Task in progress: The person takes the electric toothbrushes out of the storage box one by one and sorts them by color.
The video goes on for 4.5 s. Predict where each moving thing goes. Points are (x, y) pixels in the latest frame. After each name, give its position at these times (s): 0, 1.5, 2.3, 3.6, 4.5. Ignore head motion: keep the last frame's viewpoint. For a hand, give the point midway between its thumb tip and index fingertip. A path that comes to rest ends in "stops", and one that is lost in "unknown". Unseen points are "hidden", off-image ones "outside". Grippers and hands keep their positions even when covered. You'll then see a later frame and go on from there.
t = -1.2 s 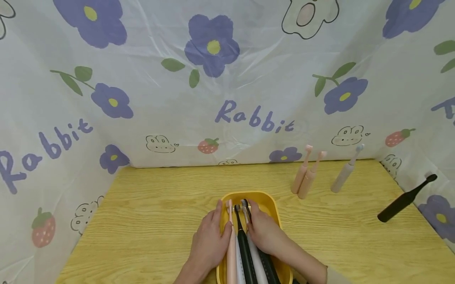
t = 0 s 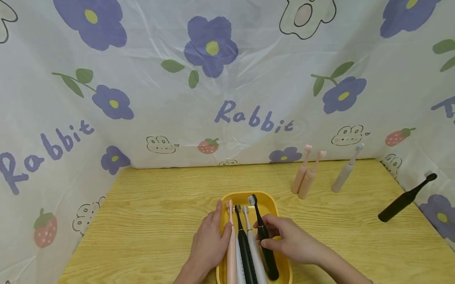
black electric toothbrush: (265, 241) (302, 204) (347, 200) (413, 212) (417, 213)
right hand: (249, 233) (288, 199) (334, 194) (407, 204) (413, 205)

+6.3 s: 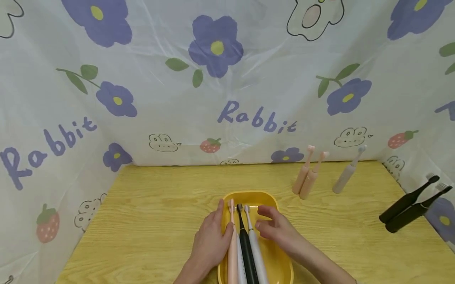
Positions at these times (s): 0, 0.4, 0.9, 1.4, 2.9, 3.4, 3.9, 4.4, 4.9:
white electric toothbrush: (255, 247) (255, 247) (256, 246) (256, 245) (265, 246) (291, 218) (313, 209) (336, 196) (354, 191)
right hand: (250, 212) (248, 209) (243, 213) (241, 215) (253, 244) (278, 213) (301, 203) (322, 190) (342, 183)

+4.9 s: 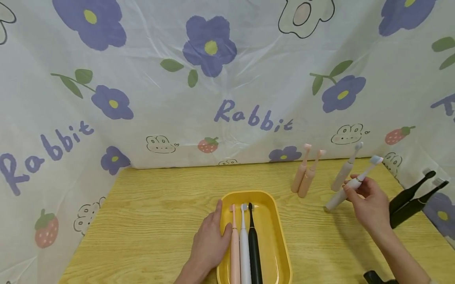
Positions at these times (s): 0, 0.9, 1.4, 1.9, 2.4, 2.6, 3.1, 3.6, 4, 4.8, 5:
white electric toothbrush: (350, 187) (358, 180) (356, 177) (354, 175) stops
black electric toothbrush: (254, 245) (254, 245) (254, 245) (254, 245) (254, 245) (254, 245) (254, 245) (263, 248) (266, 245) stops
right hand: (338, 179) (347, 173) (345, 171) (349, 169) (322, 167) (277, 183) (244, 205) (235, 211) (226, 222) (237, 244) (238, 245)

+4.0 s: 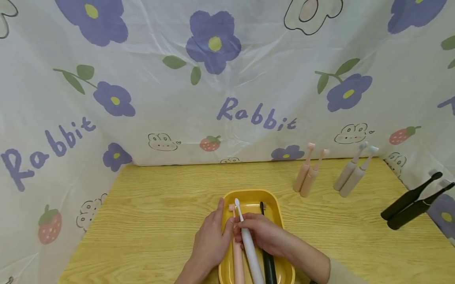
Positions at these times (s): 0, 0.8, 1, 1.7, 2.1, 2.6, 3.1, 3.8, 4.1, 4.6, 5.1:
white electric toothbrush: (248, 242) (251, 243) (251, 244) (260, 240) (276, 218) (310, 192) (331, 188) (359, 183) (367, 182) stops
right hand: (228, 221) (238, 243) (240, 244) (246, 234) (262, 213) (296, 190) (317, 185) (346, 181) (356, 180) stops

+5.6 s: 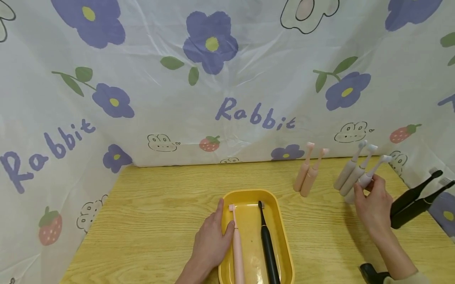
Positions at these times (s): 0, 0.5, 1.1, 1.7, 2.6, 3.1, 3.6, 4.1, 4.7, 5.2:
pink electric toothbrush: (237, 246) (237, 246) (237, 246) (237, 246) (237, 246) (235, 247) (235, 247) (239, 243) (261, 221) (283, 204)
right hand: (353, 179) (355, 181) (363, 177) (307, 177) (241, 217) (234, 225) (225, 238) (225, 239) (249, 213) (270, 198)

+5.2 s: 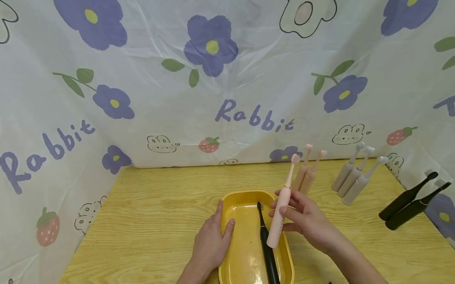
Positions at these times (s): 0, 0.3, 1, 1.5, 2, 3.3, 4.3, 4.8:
pink electric toothbrush: (282, 204) (293, 194) (306, 187) (310, 185) (318, 184) stops
black electric toothbrush: (267, 245) (267, 245) (267, 245) (267, 245) (267, 245) (267, 245) (268, 245) (249, 250)
right hand: (269, 198) (279, 189) (293, 184) (299, 183) (307, 182) (308, 181) (251, 207) (239, 223)

